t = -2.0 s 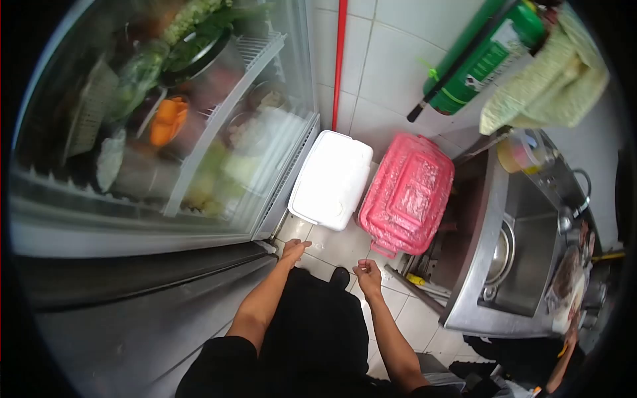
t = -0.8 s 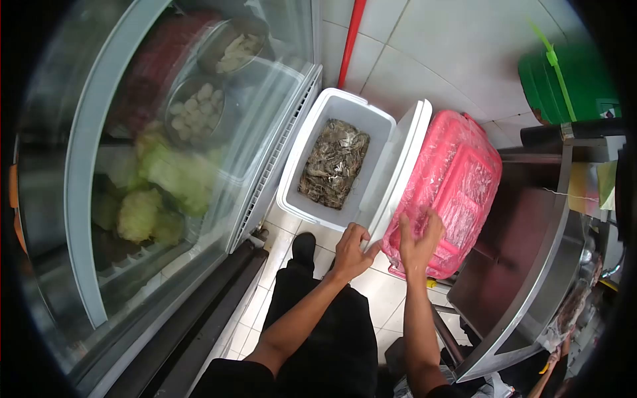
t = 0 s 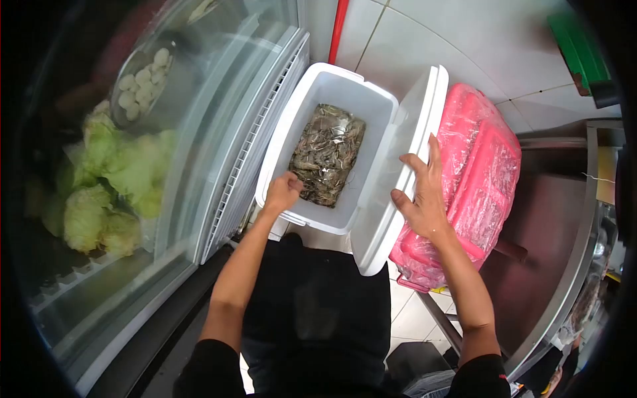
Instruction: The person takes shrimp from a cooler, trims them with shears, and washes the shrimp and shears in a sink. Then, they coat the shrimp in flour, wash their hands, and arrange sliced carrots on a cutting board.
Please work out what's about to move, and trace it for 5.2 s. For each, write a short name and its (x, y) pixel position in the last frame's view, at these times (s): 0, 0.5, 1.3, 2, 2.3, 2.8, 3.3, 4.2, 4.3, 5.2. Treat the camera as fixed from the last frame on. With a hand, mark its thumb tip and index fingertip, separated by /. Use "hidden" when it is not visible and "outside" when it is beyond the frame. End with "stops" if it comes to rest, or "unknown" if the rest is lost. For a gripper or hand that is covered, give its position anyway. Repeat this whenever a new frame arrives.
white cooler lid: (403, 171) (389, 185) (383, 191) (386, 192) (385, 198) (380, 206) stops
raw shrimp: hidden hidden hidden (325, 133) (342, 124) (371, 147) (370, 149) (379, 141) (377, 144) (371, 155)
raw shrimp: hidden hidden hidden hidden hidden hidden hidden (333, 135) (330, 130) (369, 120)
left hand: (298, 182)/(295, 178) (306, 148)/(302, 146) (314, 143)/(312, 138) (327, 130)/(324, 130) (332, 123)/(341, 118) (352, 154)/(366, 140) (309, 162)/(309, 156) (332, 131)/(342, 122) (329, 126)/(337, 115) (377, 119)/(385, 118)
right hand: (396, 190)/(406, 152) (400, 192)/(405, 159) (395, 194)/(407, 160) (402, 193)/(400, 167) (400, 197)/(394, 176) (363, 166)/(370, 159) (363, 160)/(370, 158) (378, 157)/(384, 158) (378, 162)/(386, 158) (363, 168)/(366, 147)

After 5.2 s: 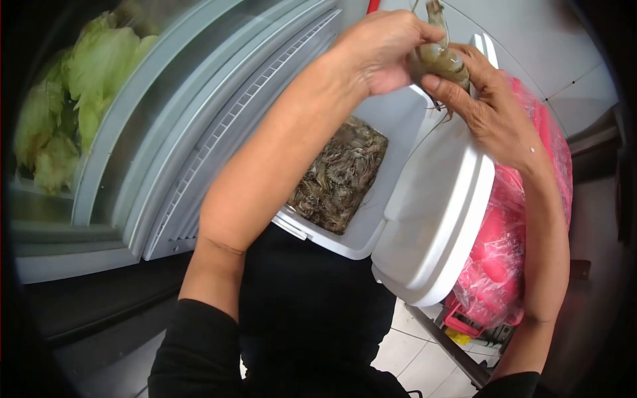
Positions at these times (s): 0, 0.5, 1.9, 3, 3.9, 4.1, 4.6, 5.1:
raw shrimp: (443, 66) (431, 76) (436, 71) hidden hidden hidden hidden hidden
raw shrimp: (435, 22) (440, 38) (439, 37) hidden hidden hidden hidden hidden
left hand: (441, 32)/(448, 41) (446, 51)/(456, 61) (325, 161)/(322, 163) unknown
right hand: (435, 79)/(431, 65) (428, 93)/(427, 88) (430, 94)/(425, 82) outside unknown

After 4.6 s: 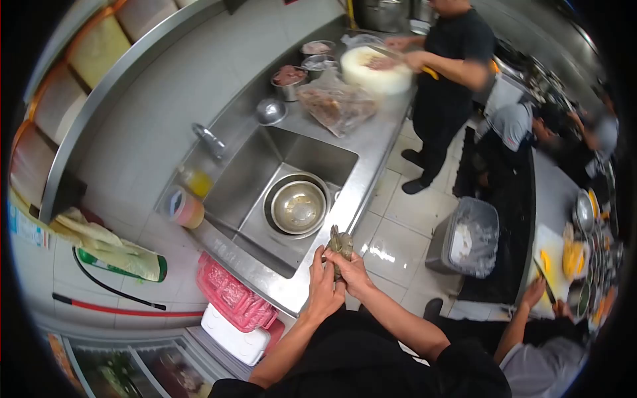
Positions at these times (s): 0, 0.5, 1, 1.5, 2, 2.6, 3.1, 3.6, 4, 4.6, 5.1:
raw shrimp: (340, 249) (355, 182) (361, 143) (367, 119) (386, 81) (362, 127) stops
small steel bowl: (271, 111) (271, 111) (271, 111) (269, 116) (334, 118) (364, 132) stops
left hand: (339, 278)/(331, 249) (290, 161)/(290, 163) (267, 123)/(268, 129) (255, 133)/(256, 132) (348, 135)/(346, 130) (373, 158)/(374, 153) (336, 120)/(332, 115) (281, 181)/(278, 183) (290, 214)/(290, 217) (288, 225)/(290, 226) (283, 201)/(281, 204)
right hand: (329, 249)/(328, 249) (349, 185)/(350, 188) (357, 153)/(357, 155) (365, 130)/(365, 133) (383, 94)/(385, 94) (362, 140)/(364, 131) (318, 40)/(317, 35) outside outside outside outside

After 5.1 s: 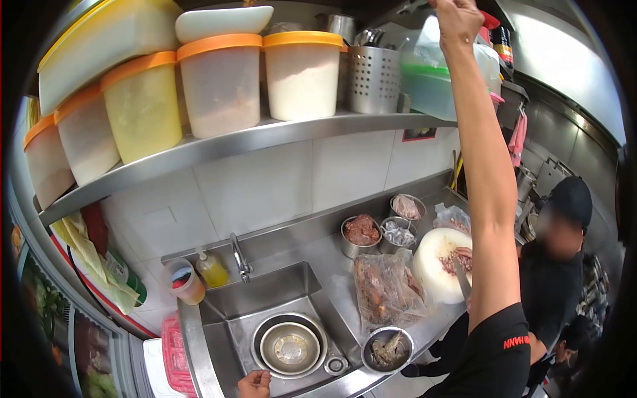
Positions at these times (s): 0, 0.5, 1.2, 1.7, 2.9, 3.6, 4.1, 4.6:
raw shrimp: (388, 351) (388, 351) (388, 351) (384, 352) outside outside outside outside
black-handled kitchen shears: (416, 6) (318, 358) (311, 387) outside outside outside outside outside
left hand: (265, 373)/(263, 370) (303, 352)/(319, 351) (316, 389)/(314, 395) outside outside outside outside outside
right hand: outside (337, 384)/(343, 378) outside (379, 353)/(372, 350) outside outside outside outside

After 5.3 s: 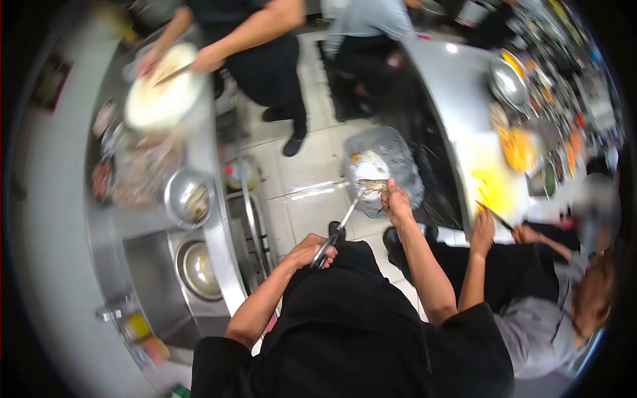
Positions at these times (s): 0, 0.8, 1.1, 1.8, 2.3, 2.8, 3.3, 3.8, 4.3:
raw shrimp: (374, 185) (176, 218) (174, 207) (180, 196) hidden hidden hidden hidden hidden
raw shrimp: hidden hidden hidden hidden (195, 203) (170, 193) (309, 196) (383, 183) (407, 191)
black-handled kitchen shears: (336, 233) (193, 240) (191, 220) (191, 225) (192, 265) (196, 285) (246, 267) (359, 211) (379, 208)
left hand: (333, 249)/(333, 252) (203, 256)/(211, 252) (200, 237)/(206, 230) (206, 234)/(208, 237) (207, 272)/(209, 271) (210, 291)/(213, 290) (251, 291)/(260, 283) (350, 229)/(365, 236) (377, 221)/(376, 227)
right hand: (390, 175)/(384, 187) (164, 196)/(181, 201) (160, 179)/(173, 182) (166, 173)/(182, 176) (209, 198)/(199, 209) (164, 194)/(167, 194) (298, 189)/(307, 191) (387, 184)/(388, 183) (410, 190)/(411, 190)

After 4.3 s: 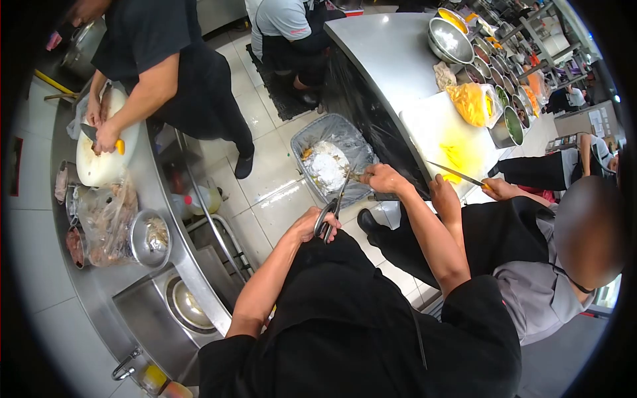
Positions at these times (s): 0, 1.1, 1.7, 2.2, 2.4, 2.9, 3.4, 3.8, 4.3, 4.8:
raw shrimp: (360, 178) (227, 214) (151, 264) (146, 252) (152, 248) (148, 245) (151, 246) hidden hidden hidden
black-handled kitchen shears: (334, 204) (238, 284) (174, 285) (159, 267) (165, 260) (163, 260) (157, 283) (171, 297) (173, 301) (179, 301)
left hand: (335, 218)/(337, 224) (249, 302)/(256, 297) (189, 299)/(196, 297) (167, 273)/(175, 273) (177, 268)/(182, 269) (173, 268)/(178, 268) (167, 289)/(171, 284) (184, 303)/(186, 299) (185, 307)/(188, 302) (191, 310)/(194, 304)
right hand: (363, 177)/(365, 175) (221, 200)/(231, 208) (139, 251)/(156, 249) (126, 231)/(142, 229) (134, 230)/(150, 229) (133, 231)/(147, 228) (140, 236)/(145, 230) (156, 238)/(154, 225) (147, 235)/(146, 222) (136, 224)/(142, 216)

